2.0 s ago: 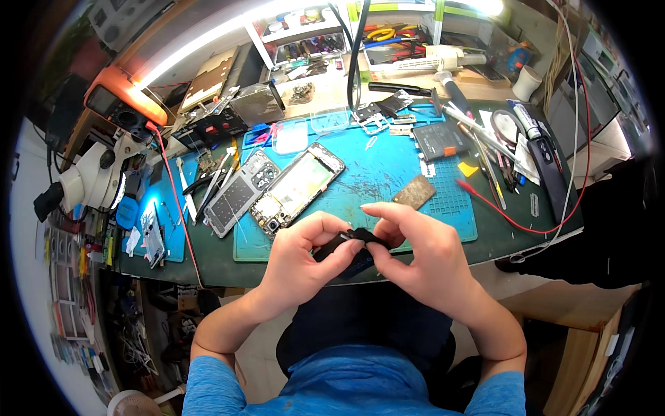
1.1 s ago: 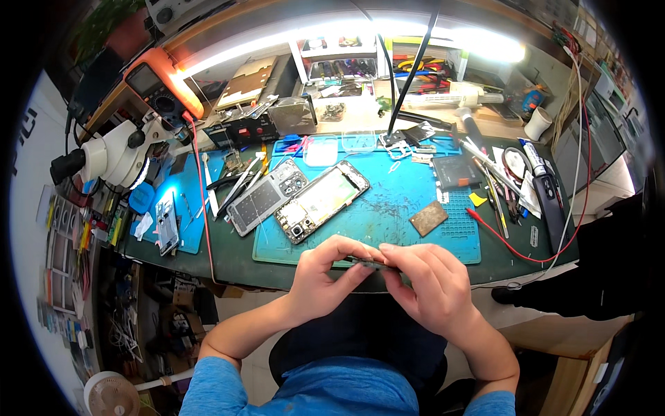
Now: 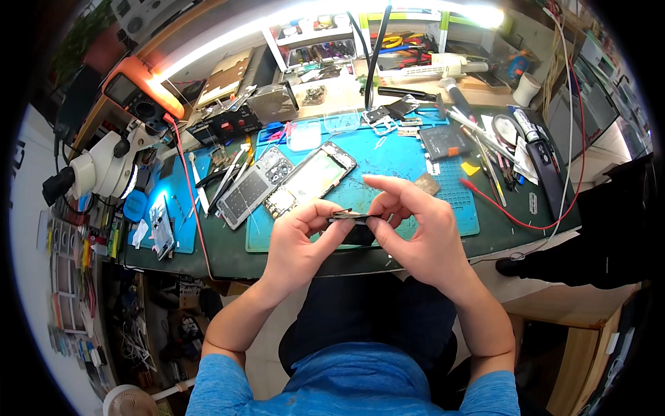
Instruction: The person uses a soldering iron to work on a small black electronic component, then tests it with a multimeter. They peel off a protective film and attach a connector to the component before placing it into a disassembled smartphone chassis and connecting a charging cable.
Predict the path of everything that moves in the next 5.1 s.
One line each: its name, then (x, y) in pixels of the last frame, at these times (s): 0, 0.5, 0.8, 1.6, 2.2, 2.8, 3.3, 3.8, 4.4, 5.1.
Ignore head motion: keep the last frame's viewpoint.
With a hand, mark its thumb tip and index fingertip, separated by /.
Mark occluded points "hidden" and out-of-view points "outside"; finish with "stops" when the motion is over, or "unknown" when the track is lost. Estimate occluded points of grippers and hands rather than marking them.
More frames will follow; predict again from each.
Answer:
black phone battery with orange tab: (357, 228) (354, 226) (350, 229) (341, 236) (349, 232) (349, 231) (346, 234) (345, 233) (343, 230) (350, 230)
left hand: (345, 224)/(345, 214) (344, 219)/(346, 197) (337, 223)/(345, 208) (338, 223)/(347, 212) (342, 219)/(345, 193) (341, 222)/(338, 190) (338, 220)/(340, 189) (325, 219)/(330, 179) (326, 212)/(325, 180) (340, 207)/(344, 176)
right hand: (376, 223)/(368, 178) (377, 215)/(363, 167) (372, 223)/(354, 185) (365, 241)/(341, 227) (369, 225)/(365, 189) (368, 220)/(366, 178) (365, 212)/(344, 178) (362, 209)/(333, 174) (359, 205)/(313, 151) (359, 193)/(320, 132)

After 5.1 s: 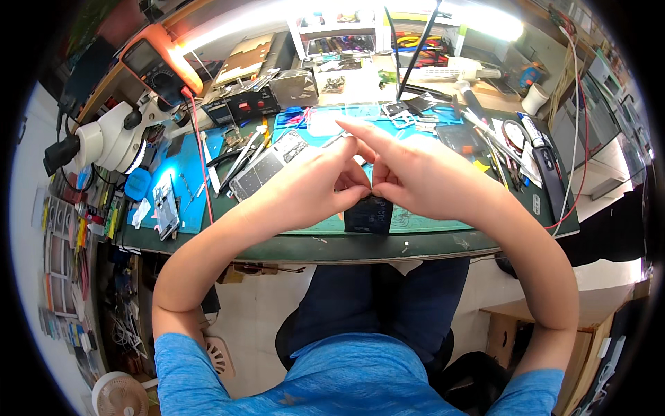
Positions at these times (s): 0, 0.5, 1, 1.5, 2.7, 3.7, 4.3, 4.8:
black phone battery with orange tab: (369, 215) (364, 205) (373, 214) (375, 211) (383, 215) (369, 234) (379, 205) (366, 194)
left hand: (360, 193)/(365, 163) (345, 189)/(351, 184) (346, 205)/(346, 200) (351, 199)/(355, 192) (348, 210)/(358, 196) (358, 213)/(356, 206) (369, 201)/(368, 187) (368, 202)/(366, 178)
right hand: (380, 179)/(347, 118) (377, 202)/(373, 192) (382, 213)/(379, 196) (388, 207)/(385, 193) (396, 212)/(390, 193) (385, 225)/(389, 206) (389, 198)/(391, 188) (379, 193)/(383, 186)

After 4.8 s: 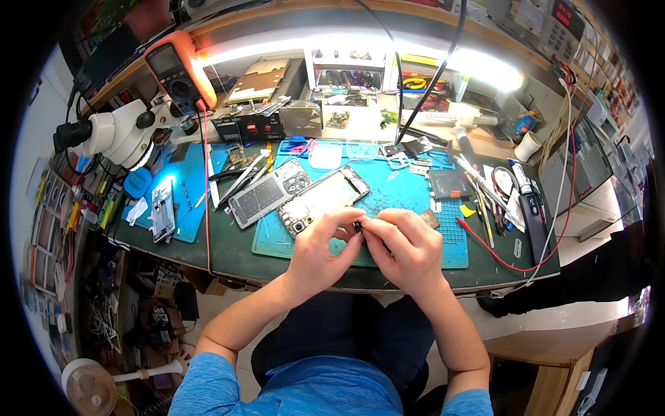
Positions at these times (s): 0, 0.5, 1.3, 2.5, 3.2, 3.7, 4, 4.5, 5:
black phone battery with orange tab: (357, 229) (361, 228) (380, 250) (384, 245) (376, 236) (383, 247) (375, 251) (392, 255) (374, 247)
left hand: (358, 235)/(359, 213) (362, 238)/(361, 207) (375, 244)/(375, 237) (376, 239)/(382, 232) (380, 232)/(384, 225) (377, 249)/(378, 243) (362, 270)/(363, 260) (339, 257)/(346, 229) (362, 243)/(368, 221)
right hand: (369, 229)/(374, 223) (369, 227)/(376, 214) (385, 249)/(393, 240) (397, 237)/(398, 230) (404, 238)/(402, 237) (380, 254)/(392, 243) (382, 261)/(382, 254) (380, 274)/(379, 269) (383, 264)/(399, 239)

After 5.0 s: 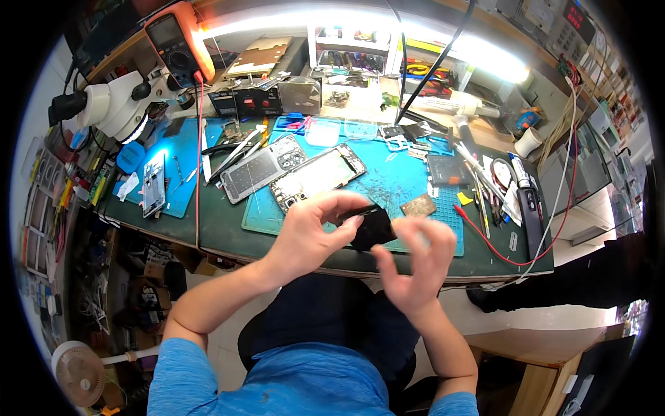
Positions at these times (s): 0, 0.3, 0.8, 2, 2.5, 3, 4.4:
left hand: (357, 223)/(364, 201) (368, 225)/(379, 186) (372, 225)/(375, 176) (372, 229)/(371, 176) (366, 229)/(372, 170) (365, 224)/(369, 171) (368, 235)/(378, 177)
right hand: (378, 246)/(397, 219) (382, 230)/(394, 195) (384, 220)/(386, 211) (381, 222)/(385, 217) (394, 230)/(380, 214) (387, 227)/(384, 219) (389, 232)/(394, 223)

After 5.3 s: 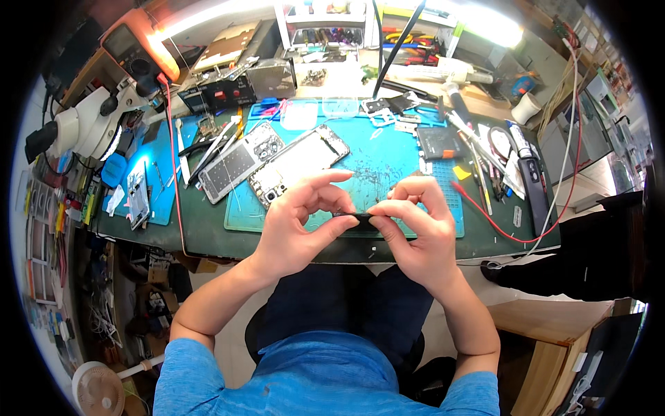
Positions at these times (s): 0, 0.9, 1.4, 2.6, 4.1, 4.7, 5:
black phone battery with orange tab: (362, 222) (352, 262) (343, 254) (340, 241) (418, 217) (410, 201) (349, 207)
open smartphone chassis with exposed circuit board: (299, 165) (299, 165) (299, 165) (299, 165) (317, 155) (328, 208) (311, 201)
left hand: (349, 224)/(345, 169) (336, 259)/(344, 213) (313, 260)/(321, 248) (311, 257)/(323, 236) (324, 181)/(311, 126) (319, 226)/(339, 157) (280, 219)/(282, 190)
right hand: (373, 221)/(377, 212) (349, 285)/(362, 255) (341, 279)/(352, 245) (336, 265)/(343, 218) (394, 241)/(433, 189) (399, 231)/(415, 178) (349, 235)/(345, 186)

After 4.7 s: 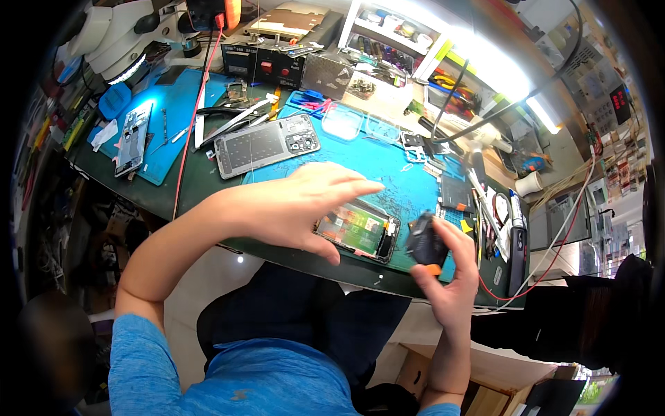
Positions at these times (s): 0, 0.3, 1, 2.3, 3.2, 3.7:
black phone battery with orange tab: (427, 243) (368, 232) (366, 227) (361, 229) (355, 231) (352, 231)
open smartphone chassis with exposed circuit board: (348, 227) (334, 215) (325, 211) stops
left hand: (333, 241)/(377, 182) (295, 222)/(309, 194) (301, 236)/(313, 208) (305, 302)/(316, 226) (310, 255)/(325, 205) (309, 254)/(324, 205)
right hand: (409, 268)/(437, 224) (359, 258)/(372, 211) (350, 259)/(370, 205) (349, 259)/(357, 211) (345, 263)/(353, 213) (351, 257)/(341, 208)

